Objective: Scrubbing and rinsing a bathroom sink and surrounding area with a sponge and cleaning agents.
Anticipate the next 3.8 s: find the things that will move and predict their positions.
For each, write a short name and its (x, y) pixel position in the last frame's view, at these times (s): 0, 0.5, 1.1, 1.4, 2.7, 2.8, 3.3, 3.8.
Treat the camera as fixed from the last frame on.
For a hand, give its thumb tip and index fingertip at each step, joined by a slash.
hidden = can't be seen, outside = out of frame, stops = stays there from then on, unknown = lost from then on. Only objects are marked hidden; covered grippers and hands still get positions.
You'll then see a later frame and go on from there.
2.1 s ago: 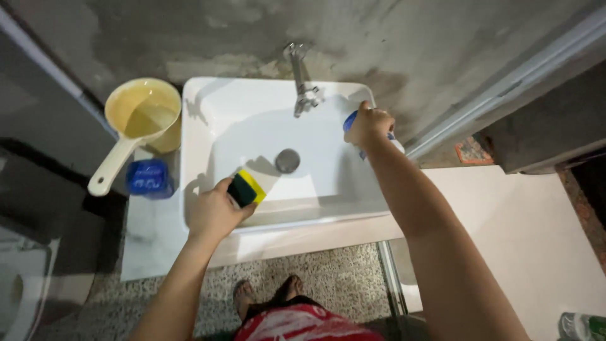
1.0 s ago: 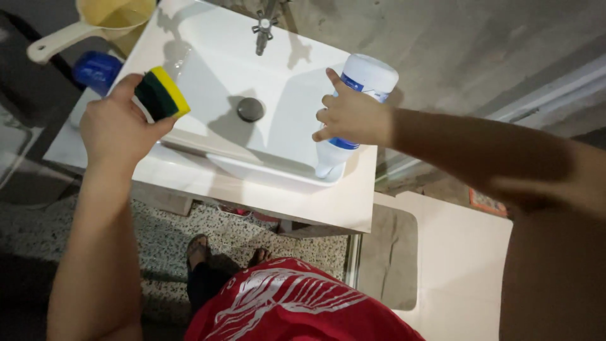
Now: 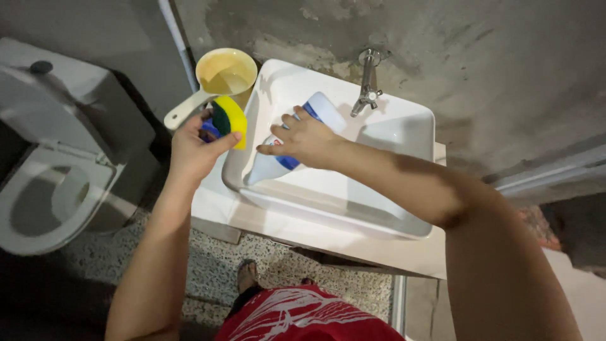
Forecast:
yellow and green sponge: (229, 120) (222, 110) (219, 109) (220, 109) (310, 149) (319, 143) (315, 138) (308, 144)
white bleach bottle with blue label: (297, 138) (321, 64) (336, 23) (330, 55) (418, 153) (422, 142) (439, 116) (436, 113)
small blue bottle cap: hidden (195, 125) (191, 124) (191, 124) (286, 166) (297, 161) (297, 162) (291, 165)
left hand: (237, 134)/(223, 117) (227, 127)/(215, 104) (222, 128)/(206, 102) (223, 125)/(208, 99) (317, 167)/(298, 140) (325, 164)/(304, 136) (325, 160)/(301, 132) (318, 162)/(293, 134)
right hand: (287, 150)/(259, 149) (307, 82)/(276, 69) (314, 46)/(293, 24) (311, 67)/(293, 42) (420, 178)/(416, 125) (417, 167)/(428, 117) (430, 134)/(442, 89) (431, 132)/(436, 88)

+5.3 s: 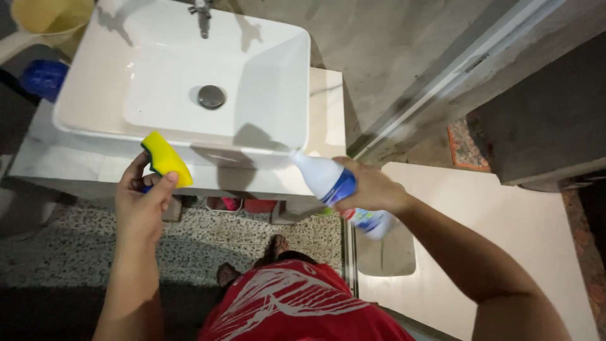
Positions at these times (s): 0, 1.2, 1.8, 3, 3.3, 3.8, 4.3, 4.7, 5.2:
yellow and green sponge: (167, 159) outside outside (70, 137) (139, 148) (135, 172) (137, 166) (109, 172) (47, 237)
white bleach bottle with blue label: (343, 192) (32, 223) outside (265, 113) (330, 126) (337, 115) (341, 144) (315, 165) (217, 179)
small blue bottle cap: (146, 189) outside hidden (43, 166) (116, 179) (118, 204) (121, 200) (98, 210) (48, 279)
left hand: (172, 176)/(152, 153) outside outside (74, 157)/(60, 127) (144, 172)/(126, 141) (149, 190)/(121, 163) (151, 185)/(123, 158) (125, 192)/(92, 167) (66, 251)/(27, 238)
right hand: (337, 207)/(334, 160) (22, 207)/(32, 208) outside (259, 140)/(284, 87) (325, 139)/(342, 107) (330, 132)/(331, 95) (334, 164)/(325, 127) (313, 185)/(303, 147) (218, 189)/(209, 153)

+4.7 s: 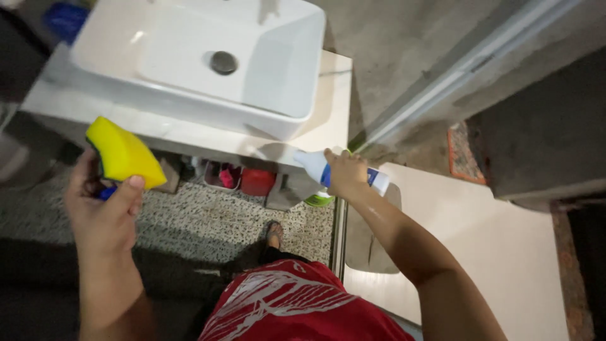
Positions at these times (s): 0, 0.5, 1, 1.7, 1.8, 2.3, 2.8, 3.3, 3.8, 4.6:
yellow and green sponge: (124, 153) (57, 209) outside outside outside outside (76, 96) (225, 114) (325, 82) (353, 71)
white bleach bottle with blue label: (339, 172) (225, 173) (96, 168) (14, 124) outside outside (383, 105) (387, 93) (393, 98) (393, 98)
small blue bottle cap: (108, 192) (76, 244) outside outside outside outside (50, 109) (195, 145) (304, 115) (337, 105)
left hand: (137, 177)/(108, 145) (73, 227)/(38, 206) outside outside outside outside (66, 116)/(66, 89) (215, 128)/(217, 97) (317, 81)/(324, 89) (345, 72)/(352, 78)
right hand: (332, 193)/(329, 150) (234, 181)/(231, 142) (93, 168)/(126, 151) (49, 133)/(93, 117) (27, 137)/(78, 104) (49, 119)/(137, 73) (364, 101)/(428, 90) (360, 96)/(407, 83) (357, 121)/(389, 113) (344, 109)/(348, 97)

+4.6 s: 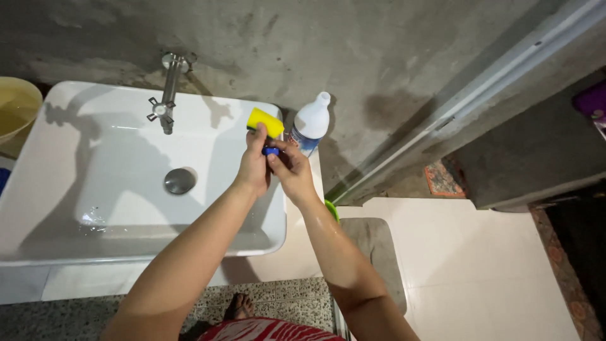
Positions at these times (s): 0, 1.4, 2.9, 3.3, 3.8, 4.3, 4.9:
yellow and green sponge: (265, 123) (157, 207) outside (125, 195) (195, 180) (218, 183) (243, 175)
small blue bottle cap: (271, 152) (335, 114) (300, 97) stops
yellow plastic water dipper: (16, 112) (16, 112) outside (243, 209) (293, 182) (283, 181) (283, 181)
left hand: (256, 127)/(267, 129) (143, 216)/(153, 199) outside (106, 194)/(124, 178) (178, 177)/(194, 167) (202, 169)/(216, 165) (239, 166)/(243, 166)
right hand: (270, 158)/(271, 146) (325, 115)/(337, 98) (42, 210)/(49, 205) (305, 217)/(298, 220) (320, 203)/(318, 212) (287, 148)/(287, 152) (307, 152)/(308, 162)

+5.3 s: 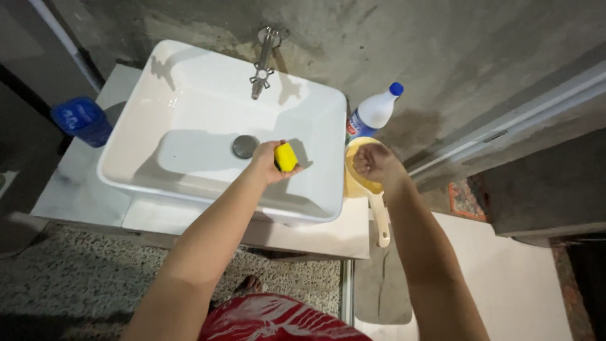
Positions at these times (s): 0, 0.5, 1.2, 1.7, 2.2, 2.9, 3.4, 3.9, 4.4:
yellow and green sponge: (285, 157) (277, 146) (266, 131) (256, 169) (222, 170) (270, 94) (119, 49) outside outside
dark blue plastic bottle: (82, 121) (82, 121) (82, 121) (68, 172) (92, 186) (70, 100) stops
left hand: (280, 143)/(288, 145) (266, 129)/(275, 131) (249, 160)/(246, 156) (149, 167)/(114, 135) (140, 191)/(107, 167) (193, 155)/(157, 124) (60, 184)/outside outside outside
right hand: (351, 152)/(345, 158) (275, 129)/(264, 131) (261, 127)/(259, 137) (249, 151)/(252, 158) (225, 157)/(227, 149) (260, 96)/(261, 76) (111, 41)/(116, 32) outside outside

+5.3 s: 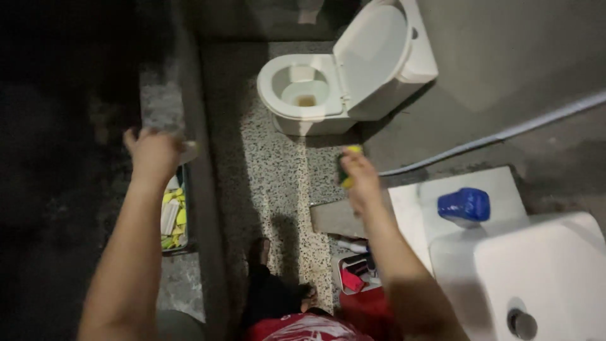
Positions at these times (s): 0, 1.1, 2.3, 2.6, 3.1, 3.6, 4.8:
yellow and green sponge: (348, 166) (551, 304) outside outside outside hidden (443, 311)
yellow-edged detergent sachet: (184, 152) (554, 255) (541, 326) outside outside outside (476, 298)
left hand: (177, 149)/(178, 148) (475, 184)/(490, 161) (462, 236)/(472, 228) (476, 250)/(489, 242) (467, 257)/(480, 248) (462, 254)/(471, 244) (433, 264)/(438, 256)
right hand: (344, 159)/(343, 150) (553, 282)/(542, 297) outside outside outside outside (471, 308)/(468, 304)

